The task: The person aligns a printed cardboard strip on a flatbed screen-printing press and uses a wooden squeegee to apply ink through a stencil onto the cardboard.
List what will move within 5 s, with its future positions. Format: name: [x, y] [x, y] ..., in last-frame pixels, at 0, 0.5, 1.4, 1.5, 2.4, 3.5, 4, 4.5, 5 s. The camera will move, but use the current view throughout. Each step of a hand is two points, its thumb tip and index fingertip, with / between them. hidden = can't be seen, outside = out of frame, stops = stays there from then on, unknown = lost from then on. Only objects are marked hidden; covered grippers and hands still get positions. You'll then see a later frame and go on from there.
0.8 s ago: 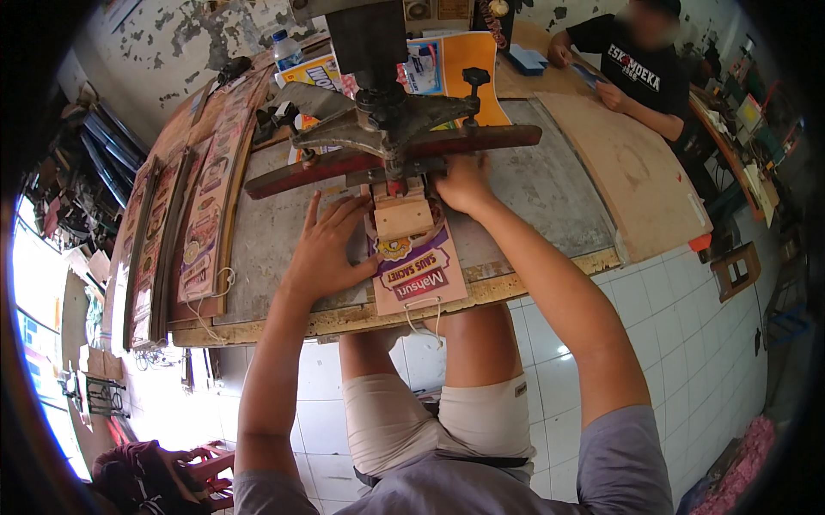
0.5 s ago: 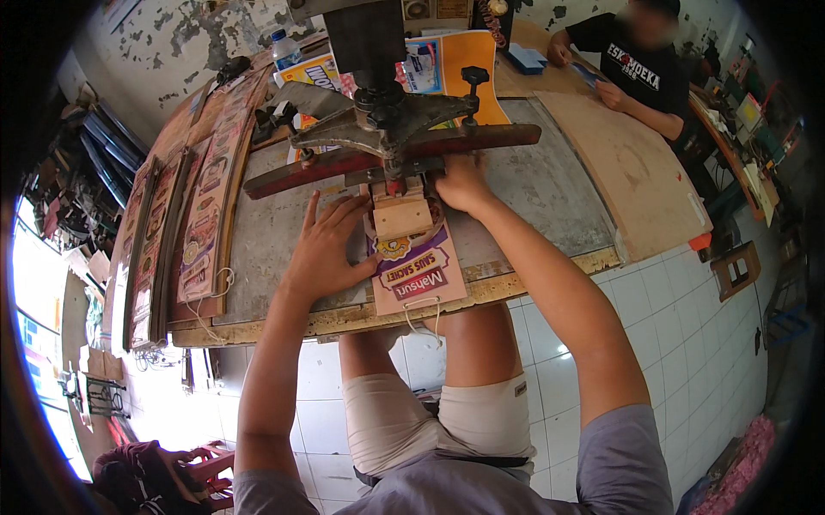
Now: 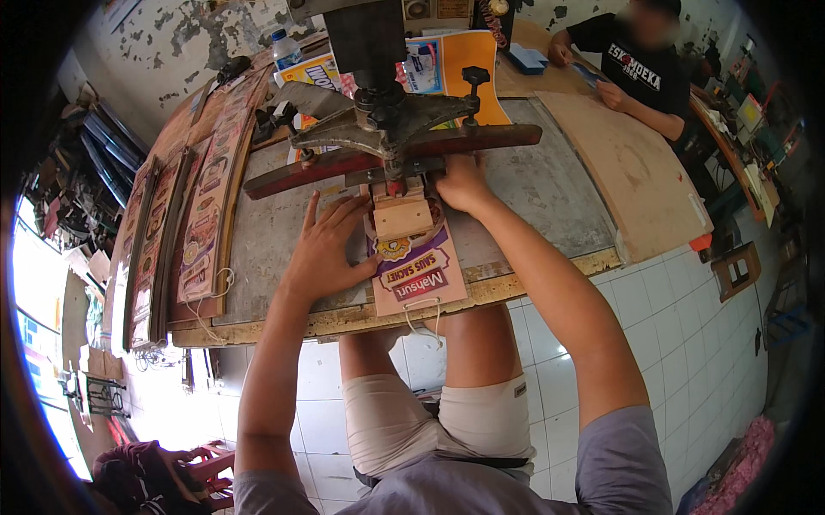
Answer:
small wooden block squeegee: [402, 214] [402, 214] [402, 214] [402, 214] [515, 245] [607, 121] [611, 127] stops
left hand: [372, 258]/[365, 203] [370, 259]/[363, 204] [370, 251]/[363, 209] [368, 250]/[365, 215] [323, 357]/[302, 327] [305, 328]/[257, 334] unknown
right hand: [430, 169]/[432, 160] [430, 173]/[443, 161] [453, 205]/[462, 187] [441, 222]/[449, 198] [538, 285]/[543, 251] [610, 140]/[618, 127] stops

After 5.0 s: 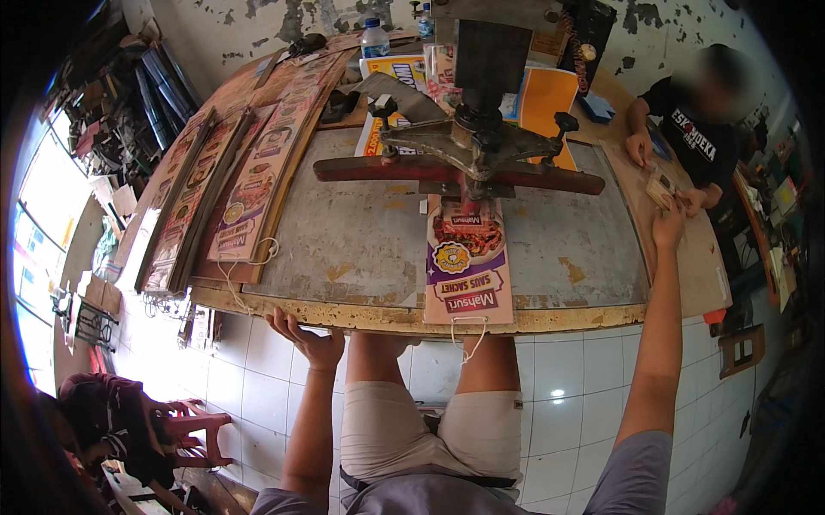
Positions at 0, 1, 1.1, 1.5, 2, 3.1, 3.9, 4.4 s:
left hand: [333, 315]/[287, 310] [349, 324]/[287, 314] [349, 325]/[287, 312] [344, 323]/[287, 310] [339, 324]/[286, 311] [341, 321]/[289, 309] [342, 323]/[296, 308] [342, 322]/[303, 304]
right hand: [659, 207]/[665, 194] [660, 208]/[665, 194] [660, 208]/[665, 194] [660, 208]/[666, 194] [658, 208]/[664, 194] [661, 208]/[667, 196] [577, 256]/[584, 239] [452, 320]/[466, 256]

